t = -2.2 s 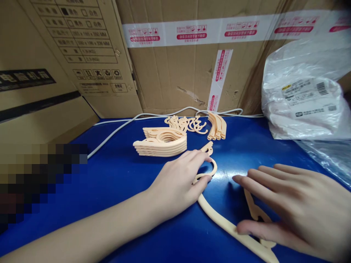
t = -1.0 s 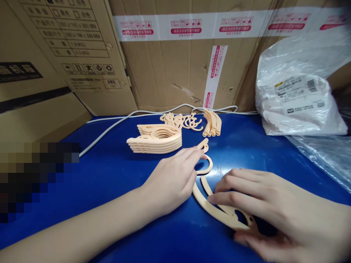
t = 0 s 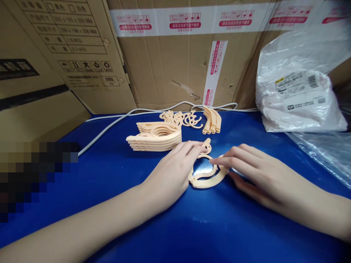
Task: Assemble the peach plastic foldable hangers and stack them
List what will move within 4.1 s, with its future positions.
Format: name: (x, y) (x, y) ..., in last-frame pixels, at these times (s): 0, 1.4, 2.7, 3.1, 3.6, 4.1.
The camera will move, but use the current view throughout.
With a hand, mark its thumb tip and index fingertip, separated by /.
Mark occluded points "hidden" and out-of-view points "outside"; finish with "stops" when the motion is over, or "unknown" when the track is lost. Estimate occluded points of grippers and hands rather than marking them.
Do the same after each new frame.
peach foldable hanger: (208, 175) (219, 167) (238, 183) (246, 193) (238, 176) (237, 158)
left hand: (190, 162)/(209, 152) (204, 170)/(206, 147) (230, 201)/(220, 172) (232, 214)/(216, 198) (228, 207)/(222, 203) (223, 199)/(218, 199)
right hand: (234, 172)/(212, 166) (249, 176)/(215, 153) (247, 160)/(233, 147) (244, 161)/(238, 147) (235, 188)/(217, 153) (244, 168)/(224, 142)

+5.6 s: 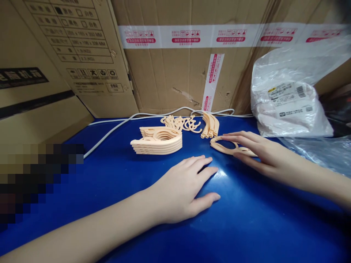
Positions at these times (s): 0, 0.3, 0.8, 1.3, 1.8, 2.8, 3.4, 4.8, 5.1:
peach curved hanger arm: hidden hidden (216, 125) (215, 125) (217, 116) (216, 169) (220, 172) (216, 175) (216, 175)
peach curved hanger arm: hidden hidden (220, 125) (221, 125) (222, 122) (222, 176) (221, 169) stops
left hand: (220, 199)/(219, 171) (220, 198)/(218, 171) (218, 199)/(216, 172) (219, 200)/(215, 173) (219, 200)/(217, 172) (209, 171)/(205, 172) (206, 169)/(207, 169) (208, 176)/(204, 177) (208, 177)/(209, 174)
right hand: (235, 155)/(221, 140) (221, 127)/(225, 120) (208, 121)/(215, 114) (209, 126)/(212, 120) (215, 117)/(219, 114) (231, 179)/(209, 167) (223, 183)/(212, 166) (226, 179)/(216, 170) (226, 180)/(216, 172)

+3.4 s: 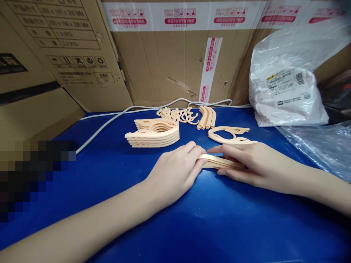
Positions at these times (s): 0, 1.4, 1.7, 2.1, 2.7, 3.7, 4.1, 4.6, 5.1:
left hand: (204, 159)/(205, 160) (206, 166)/(202, 167) (206, 167)/(207, 165) (203, 167)/(209, 157) (203, 168)/(212, 156) (203, 166)/(203, 157) stops
right hand: (221, 172)/(210, 156) (224, 168)/(214, 160) (224, 169)/(214, 162) (223, 168)/(214, 160) (223, 166)/(214, 160) (191, 114)/(190, 107) (180, 122)/(181, 117) (183, 118)/(183, 120) (185, 111)/(181, 110)

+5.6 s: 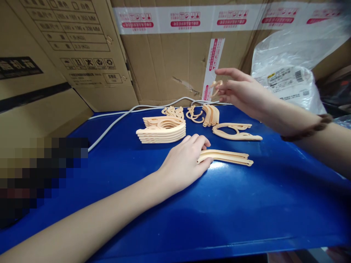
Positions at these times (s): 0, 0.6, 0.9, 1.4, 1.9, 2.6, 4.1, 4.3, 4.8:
peach curved hanger arm: (223, 158) (226, 157) (227, 158) (229, 160) (228, 158) (230, 151) (203, 146) (204, 146) (210, 147)
peach curved hanger arm: (223, 152) (227, 152) (228, 152) (230, 155) stops
peach plastic hanger hook: (217, 87) (228, 131) (221, 133) (223, 132) (221, 131) (221, 132) (218, 137) (219, 135) (222, 131)
left hand: (210, 158)/(209, 151) (213, 159)/(210, 155) (213, 159)/(210, 158) (214, 160)/(211, 157) (215, 159)/(209, 158) (219, 152)/(212, 152) (205, 151)/(189, 152) (209, 156)/(191, 151) (220, 157)/(200, 149)
right hand: (218, 89)/(215, 75) (229, 128)/(221, 131) (224, 128)/(217, 136) (222, 128)/(220, 135) (220, 133)/(216, 132) (220, 134)/(216, 132) (220, 137)/(215, 138) (221, 134)/(216, 136) (225, 136)/(220, 134)

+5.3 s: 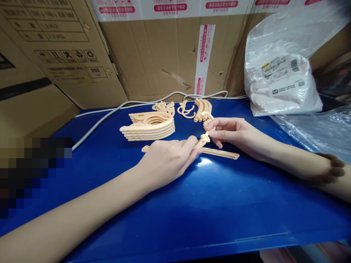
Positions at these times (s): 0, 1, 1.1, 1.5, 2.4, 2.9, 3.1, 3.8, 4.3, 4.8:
peach plastic hanger hook: (207, 127) (209, 131) (209, 131) (209, 134) (207, 136) (208, 137) (209, 137) stops
right hand: (209, 135)/(205, 133) (209, 136)/(205, 135) (209, 136)/(205, 136) (208, 138)/(206, 138) (205, 139)/(206, 141) (206, 138)/(207, 141) (205, 138)/(207, 140) (202, 140)/(208, 143) stops

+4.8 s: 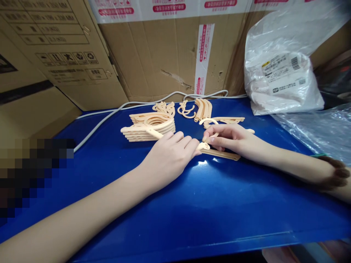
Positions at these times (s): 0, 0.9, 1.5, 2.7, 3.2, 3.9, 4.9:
peach curved hanger arm: (200, 148) (145, 151) (190, 149) (175, 162) (174, 162) (174, 162) (173, 168)
peach curved hanger arm: (216, 153) (216, 153) (208, 151) (210, 150) (206, 141) (206, 149) (203, 153)
peach plastic hanger hook: (211, 137) (209, 123) (197, 126) (189, 126) (191, 124) (193, 128) (193, 131)
left hand: (203, 152)/(191, 150) (195, 149)/(199, 142) (202, 149)/(198, 146) (198, 142)/(196, 145) (200, 140)/(197, 146) (198, 141)/(201, 144) (199, 149)/(199, 151)
right hand: (204, 141)/(206, 144) (212, 138)/(204, 129) (208, 149)/(202, 151) (214, 150)/(210, 155) (206, 143)/(218, 153) (202, 154)/(211, 158) (202, 157)/(207, 159)

